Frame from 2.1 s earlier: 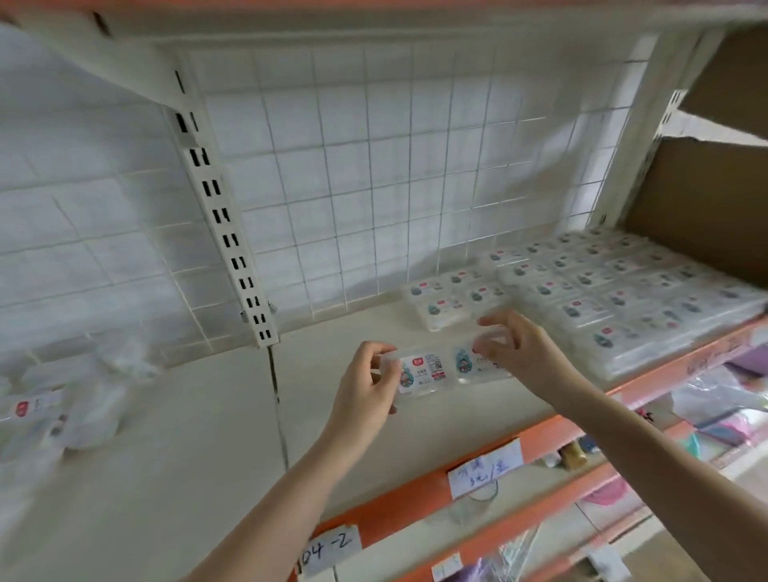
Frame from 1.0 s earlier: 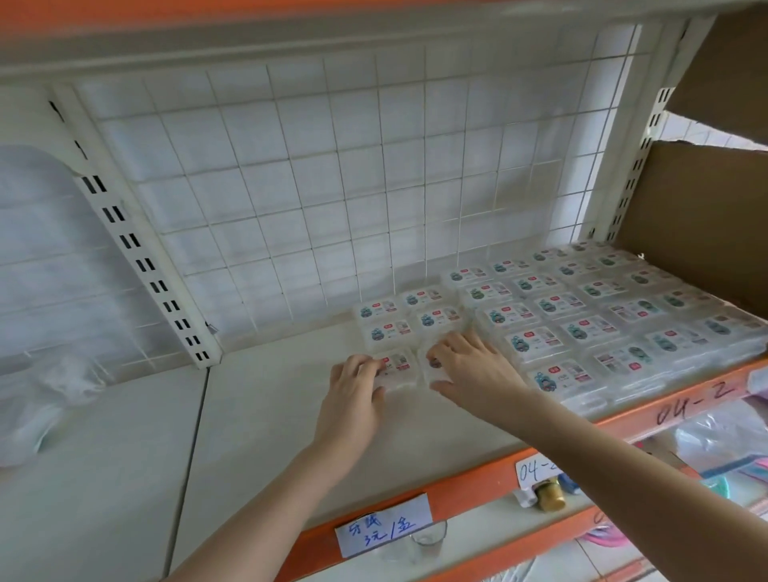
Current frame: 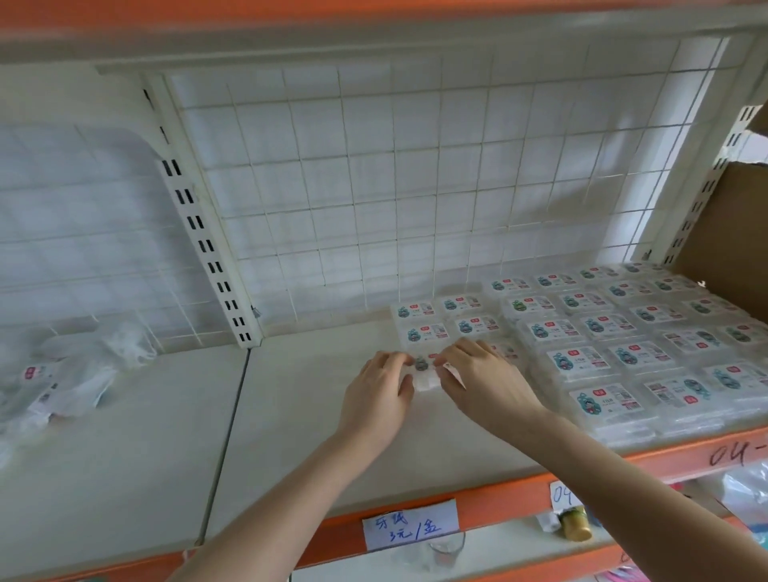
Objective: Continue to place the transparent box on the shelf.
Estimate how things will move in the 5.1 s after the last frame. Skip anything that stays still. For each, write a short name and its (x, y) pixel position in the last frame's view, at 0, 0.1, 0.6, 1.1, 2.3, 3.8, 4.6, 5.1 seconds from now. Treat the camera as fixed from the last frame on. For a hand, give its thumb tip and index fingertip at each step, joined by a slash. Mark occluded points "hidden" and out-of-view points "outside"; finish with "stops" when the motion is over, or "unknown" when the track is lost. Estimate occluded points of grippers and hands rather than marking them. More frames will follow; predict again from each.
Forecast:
transparent floss box: hidden hidden hidden hidden hidden (109, 391) (361, 399) (430, 406)
transparent floss box: hidden hidden hidden outside outside (153, 362) (414, 409) (505, 409)
left hand: (406, 373)/(411, 356) (381, 378)/(390, 367) (118, 428)/(137, 417) outside outside (99, 373)/(113, 383) (350, 381)/(362, 392) (426, 395)/(416, 372)
right hand: (441, 363)/(436, 361) (406, 366)/(403, 368) (166, 399)/(173, 406) outside outside (184, 367)/(216, 353) (434, 379)/(439, 357) (501, 372)/(492, 359)

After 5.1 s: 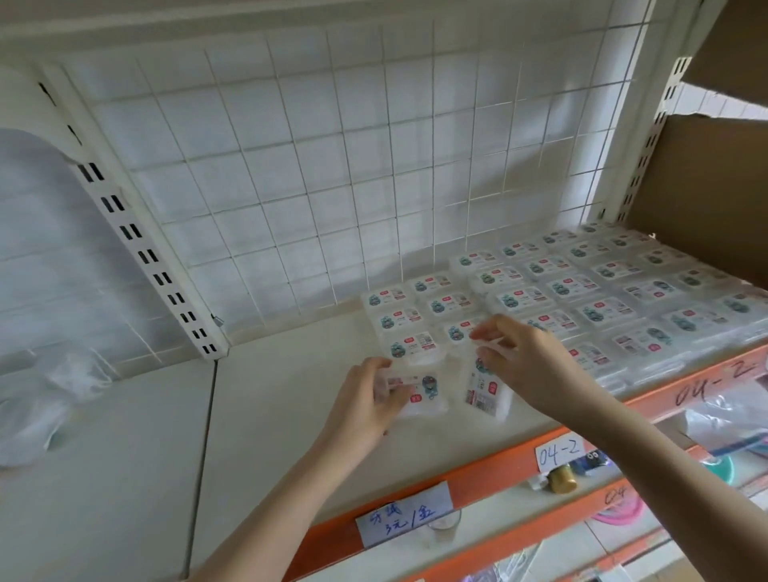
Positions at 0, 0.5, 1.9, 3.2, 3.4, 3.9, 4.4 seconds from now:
transparent floss box: (412, 391) (420, 397) (418, 410) (375, 404) (370, 401) (384, 390) (411, 353)
transparent floss box: (486, 384) (490, 390) (458, 393) (425, 385) (419, 386) (422, 384) (436, 389)
left hand: (407, 381)/(394, 360) (414, 397)/(387, 377) (429, 421)/(401, 373) (390, 407)/(363, 371) (389, 405)/(362, 369) (402, 394)/(376, 363) (438, 348)/(388, 314)
right hand: (478, 348)/(468, 335) (463, 350)/(444, 355) (459, 413)/(427, 359) (450, 393)/(415, 367) (439, 400)/(413, 369) (440, 394)/(415, 367) (416, 412)/(412, 345)

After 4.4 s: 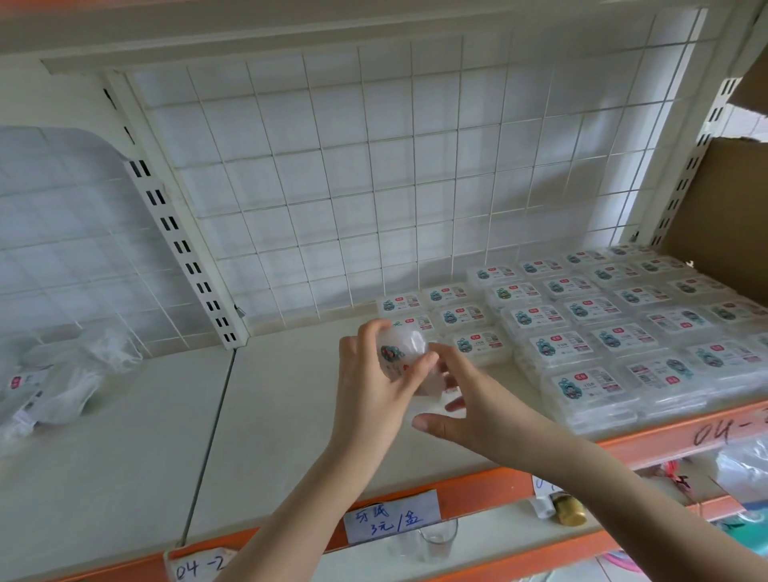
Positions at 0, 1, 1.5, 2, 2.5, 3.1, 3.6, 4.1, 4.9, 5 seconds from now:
transparent floss box: (404, 356) (489, 373) (484, 389) (484, 379) (481, 378) (484, 376) stops
left hand: (437, 356)/(393, 319) (428, 380)/(419, 349) (432, 391)/(407, 351) (428, 384)/(404, 359) (438, 402)/(414, 366) (434, 403)/(407, 366) (186, 449)/(193, 436) outside outside outside
right hand: (409, 417)/(412, 350) (488, 392)/(474, 334) (496, 395)/(484, 358) (478, 399)/(466, 368) (470, 391)/(466, 369) (452, 373)/(448, 364) (223, 428)/(221, 433) outside outside outside

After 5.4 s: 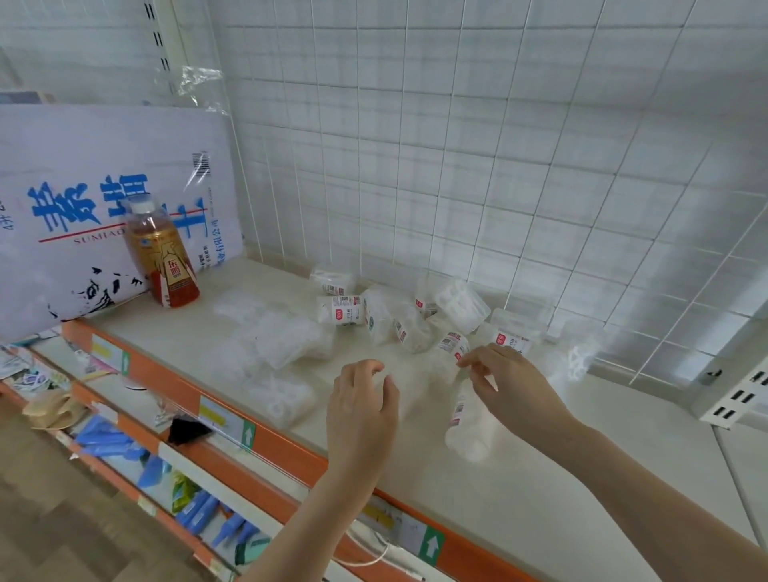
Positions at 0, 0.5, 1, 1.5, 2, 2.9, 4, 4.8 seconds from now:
transparent floss box: (379, 317) (379, 317) (382, 307) (400, 301) (694, 419) outside outside outside
transparent floss box: (462, 306) (460, 301) (449, 306) (505, 314) outside outside outside hidden
left hand: (385, 378)/(381, 365) (392, 353)/(398, 345) (400, 311)/(361, 299) (401, 314)/(388, 303) (706, 482)/(698, 423) outside outside outside
right hand: (472, 369)/(458, 366) (452, 320)/(470, 287) (450, 323)/(457, 300) (518, 312)/(508, 314) outside/(766, 420) outside outside outside

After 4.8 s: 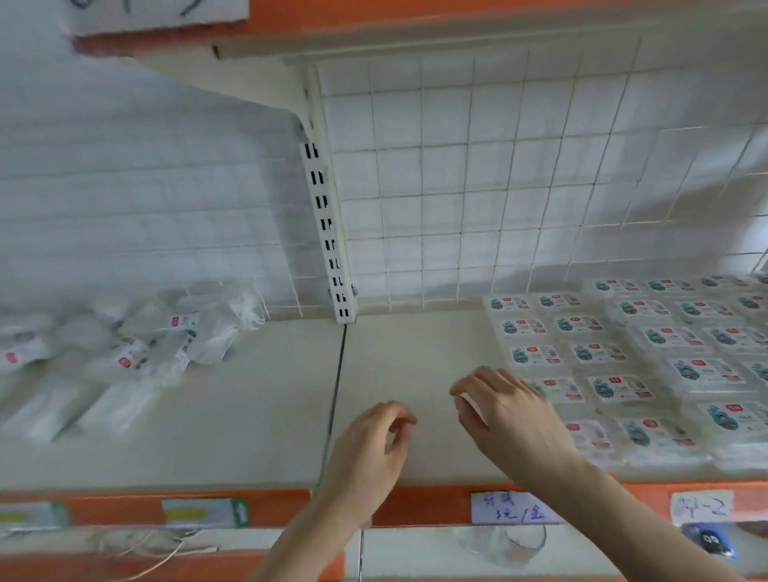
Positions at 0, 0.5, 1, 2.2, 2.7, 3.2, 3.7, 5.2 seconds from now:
transparent floss box: outside outside outside outside outside outside outside (245, 357)
transparent floss box: outside outside outside outside outside outside outside (298, 344)
left hand: (408, 423)/(417, 422) (187, 420)/(198, 414) (81, 417)/(87, 393) (98, 356)/(93, 338) (68, 366)/(75, 368) outside outside (240, 372)/(241, 343)
right hand: (463, 399)/(458, 403) (254, 396)/(250, 398) (147, 381)/(144, 370) (163, 334)/(153, 318) (144, 336)/(152, 324) outside outside (307, 346)/(313, 329)

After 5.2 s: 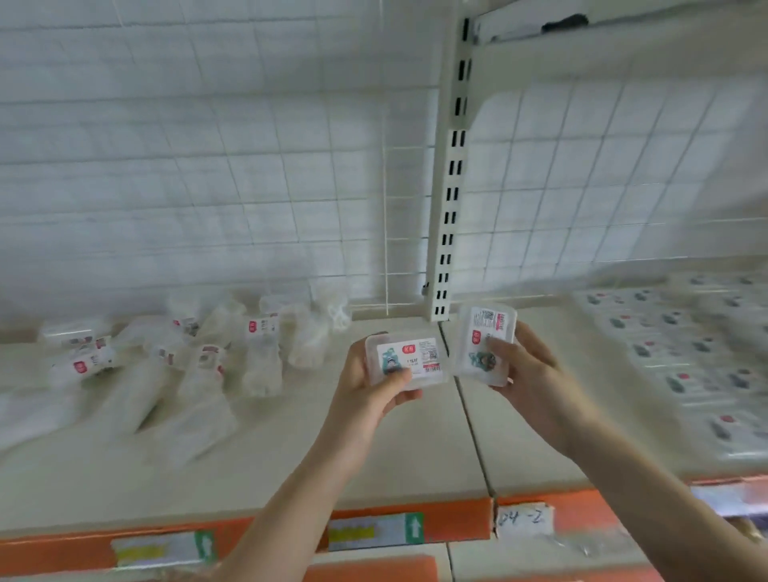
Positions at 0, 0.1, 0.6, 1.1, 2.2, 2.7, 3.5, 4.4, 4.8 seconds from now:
transparent floss box: (407, 359) (452, 362) (649, 370) (655, 319) (631, 288) hidden hidden hidden hidden
transparent floss box: (485, 343) (536, 351) (743, 369) (731, 303) (690, 286) (708, 282) hidden hidden hidden
left hand: (412, 374)/(396, 344) (459, 383)/(436, 343) (661, 404)/(612, 341) (652, 337)/(620, 307) (609, 296)/(598, 286) (578, 322)/(576, 314) (215, 436)/(227, 417) outside outside
right hand: (490, 346)/(477, 327) (538, 351)/(518, 337) (731, 364)/(725, 341) (724, 300)/(735, 290) (680, 303)/(658, 285) (632, 282)/(635, 296) (258, 405)/(275, 414) (32, 431)/(25, 404) (28, 435)/(50, 395)

